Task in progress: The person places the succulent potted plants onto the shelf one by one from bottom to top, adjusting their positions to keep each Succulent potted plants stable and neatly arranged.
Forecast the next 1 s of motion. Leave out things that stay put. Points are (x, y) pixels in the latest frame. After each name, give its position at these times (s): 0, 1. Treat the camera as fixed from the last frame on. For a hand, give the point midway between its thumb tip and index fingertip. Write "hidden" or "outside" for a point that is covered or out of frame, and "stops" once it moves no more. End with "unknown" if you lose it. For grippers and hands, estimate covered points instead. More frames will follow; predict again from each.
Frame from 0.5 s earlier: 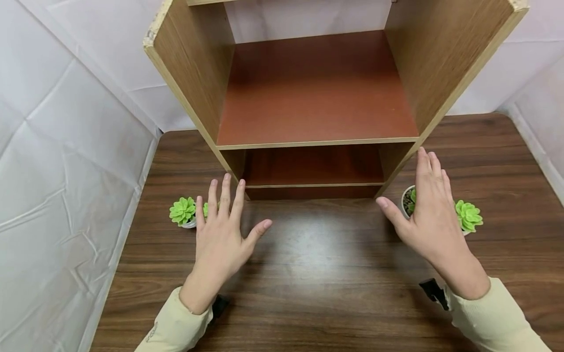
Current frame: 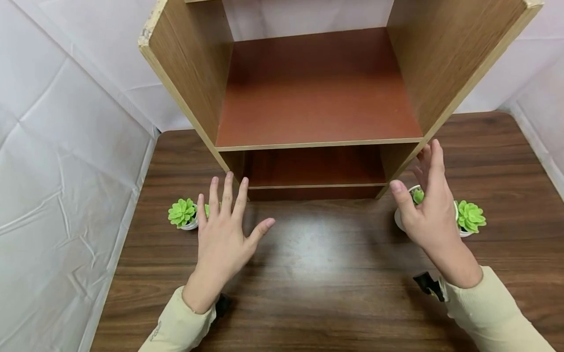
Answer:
right hand: (410, 160) (411, 129)

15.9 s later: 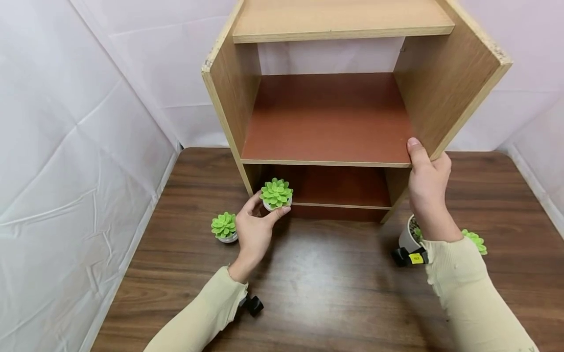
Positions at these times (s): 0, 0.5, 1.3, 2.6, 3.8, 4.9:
green succulent in white pot: hidden (275, 192) (280, 191) (281, 187) stops

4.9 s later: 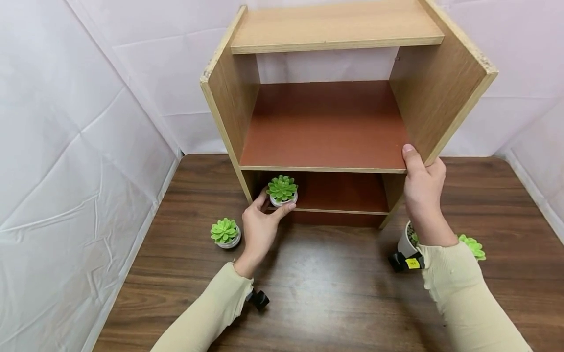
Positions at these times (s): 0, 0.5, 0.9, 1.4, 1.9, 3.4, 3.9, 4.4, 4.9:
left hand: (286, 191) (282, 198) (281, 200) (276, 202) (270, 204) (249, 206) (239, 207) (231, 210) (230, 215)

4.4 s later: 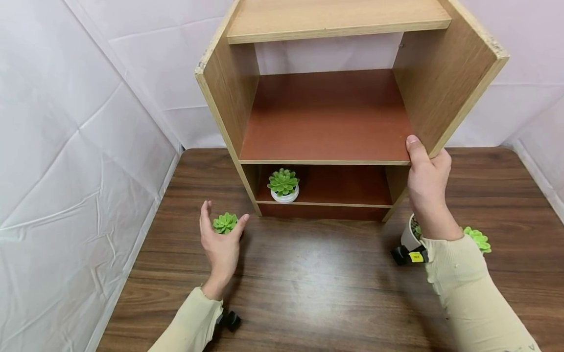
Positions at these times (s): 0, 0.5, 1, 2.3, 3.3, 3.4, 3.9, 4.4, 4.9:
left hand: (232, 206) (231, 210) (233, 215) (234, 221) (236, 223) stops

